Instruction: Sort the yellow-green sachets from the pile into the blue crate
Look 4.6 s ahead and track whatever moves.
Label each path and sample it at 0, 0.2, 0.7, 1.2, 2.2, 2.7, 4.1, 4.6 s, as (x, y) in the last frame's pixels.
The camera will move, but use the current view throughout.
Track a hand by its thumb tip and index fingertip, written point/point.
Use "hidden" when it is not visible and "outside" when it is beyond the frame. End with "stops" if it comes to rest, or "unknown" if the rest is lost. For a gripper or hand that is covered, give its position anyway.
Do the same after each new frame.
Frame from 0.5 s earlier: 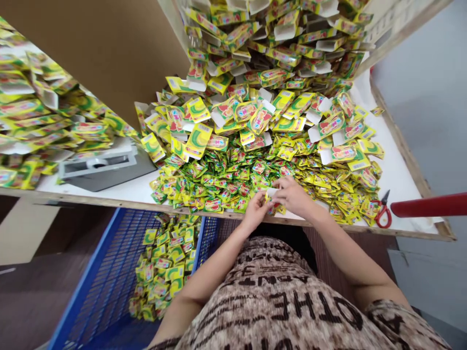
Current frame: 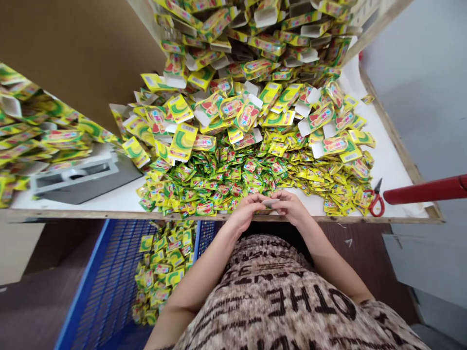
small yellow-green carton: (182, 142) (182, 142) (182, 142) (182, 142) (182, 142) (182, 142) (270, 196) (275, 200)
bunch of yellow-green sachets: hidden hidden hidden hidden (299, 196) (283, 204) (287, 192) (286, 189)
left hand: (267, 205)/(269, 200) (262, 196)/(262, 190) (264, 194)/(265, 191) (267, 206)/(268, 201) (274, 210)/(277, 211) (266, 201)/(269, 197) (275, 195)/(267, 185) (275, 198)/(275, 189)
right hand: (271, 203)/(272, 198) (268, 195)/(266, 193) (268, 195)/(268, 193) (272, 201)/(268, 202) (297, 196)/(296, 192) (281, 206)/(283, 202) (285, 191)/(288, 187) (285, 192)/(279, 185)

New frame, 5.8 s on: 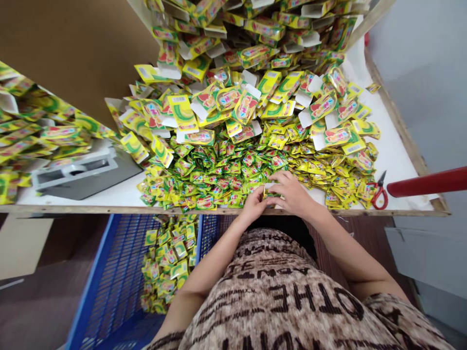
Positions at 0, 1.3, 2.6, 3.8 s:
small yellow-green carton: (245, 107) (245, 107) (245, 107) (281, 193)
left hand: (274, 199)/(273, 193) (271, 195)/(275, 192) (191, 226)/(191, 217) (281, 196)/(280, 180)
right hand: (266, 202)/(267, 197) (274, 194)/(274, 193) (292, 190)/(289, 187) (287, 184)/(288, 180)

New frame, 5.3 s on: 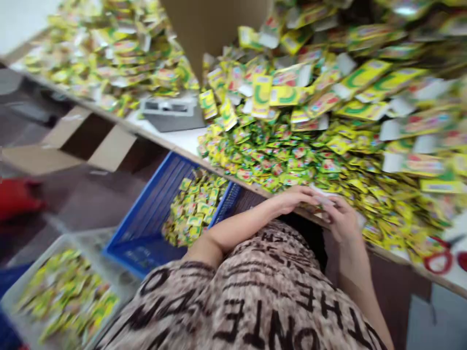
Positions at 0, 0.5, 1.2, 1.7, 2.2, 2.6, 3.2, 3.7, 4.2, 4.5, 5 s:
small yellow-green carton: (321, 202) (328, 199) (270, 205) hidden hidden hidden hidden hidden hidden hidden hidden
small yellow-green carton: (261, 95) (261, 95) (261, 95) (261, 95) (259, 91) (266, 104) (318, 168) (316, 194) (312, 194) (314, 195) (318, 194)
left hand: (325, 203)/(327, 199) (328, 195)/(329, 193) (272, 200)/(275, 197) (223, 194)/(220, 192) (260, 105)/(252, 93) (269, 120)/(271, 110) (307, 163)/(308, 154) (308, 194)/(312, 192) (313, 196)/(314, 191) (318, 201)/(318, 194) (317, 195)/(315, 193)
right hand: (326, 204)/(328, 199) (331, 197)/(329, 194) (378, 195)/(381, 191) (297, 178)/(295, 175) (287, 178)/(296, 176) (317, 194)/(321, 195) (319, 208)/(321, 205) (323, 187)/(325, 182) (318, 191)/(316, 187) (322, 195)/(314, 189) (324, 191)/(317, 187)

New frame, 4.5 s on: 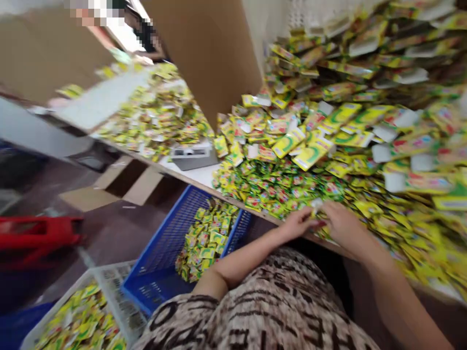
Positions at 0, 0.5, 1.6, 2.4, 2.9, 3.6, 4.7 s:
bunch of yellow-green sachets: hidden hidden hidden hidden (413, 216) (385, 237) (360, 221)
left hand: (322, 224)/(322, 217) (320, 218)/(320, 217) (318, 218)/(322, 211) (319, 225)/(322, 222) (307, 216)/(308, 203) (243, 227)/(242, 227) (355, 224)/(350, 219)
right hand: (326, 218)/(318, 213) (327, 214)/(319, 211) (323, 219)/(325, 215) (326, 225)/(319, 219) (400, 212)/(401, 208) (381, 235)/(388, 231) (357, 223)/(363, 227)

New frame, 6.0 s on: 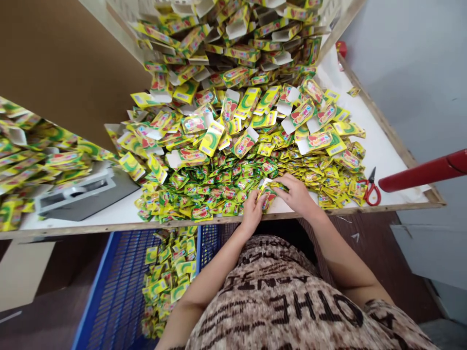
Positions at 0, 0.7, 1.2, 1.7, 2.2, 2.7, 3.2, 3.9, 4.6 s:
small yellow-green carton: (266, 195) (263, 197) (257, 198) (262, 201) (266, 202) (269, 203) (268, 202) (271, 204) (244, 216)
left hand: (265, 195)/(265, 197) (271, 202)/(266, 195) (269, 199)/(267, 193) (271, 206)/(271, 197) (268, 202)/(270, 194) (267, 205)/(268, 196) (267, 198)/(265, 194) (267, 201)/(269, 198) (241, 213)/(240, 199)
right hand: (275, 189)/(271, 185) (269, 189)/(267, 188) (262, 195)/(257, 194) (263, 206)/(262, 204) (273, 200)/(270, 198) (271, 202)/(271, 199) (269, 196)/(268, 195) (271, 200)/(270, 200) (344, 190)/(348, 186)

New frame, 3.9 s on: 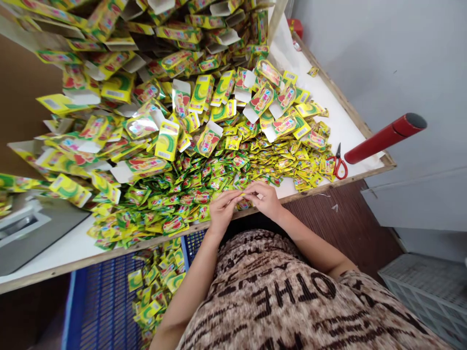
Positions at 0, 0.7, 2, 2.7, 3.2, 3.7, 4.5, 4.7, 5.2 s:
small yellow-green carton: (243, 200) (218, 218) hidden hidden hidden hidden hidden hidden hidden
small yellow-green carton: (209, 140) (209, 140) (209, 140) (232, 168) (241, 196) (239, 196) (238, 196) (237, 196) (239, 200)
bunch of yellow-green sachets: hidden (312, 171) (244, 185) (261, 171) (245, 182) (238, 186) hidden hidden hidden
left hand: (241, 197)/(243, 193) (214, 216)/(212, 201) (230, 193)/(234, 192) (230, 167)/(228, 169) (242, 195)/(241, 195) (244, 197)/(244, 196) stops
right hand: (244, 195)/(244, 195) (314, 169)/(317, 164) (252, 197)/(249, 195) (254, 173)/(255, 167) (246, 186)/(240, 184) (239, 193)/(236, 190) (240, 190)/(237, 192) (240, 191)/(240, 195) (240, 205)/(233, 201)

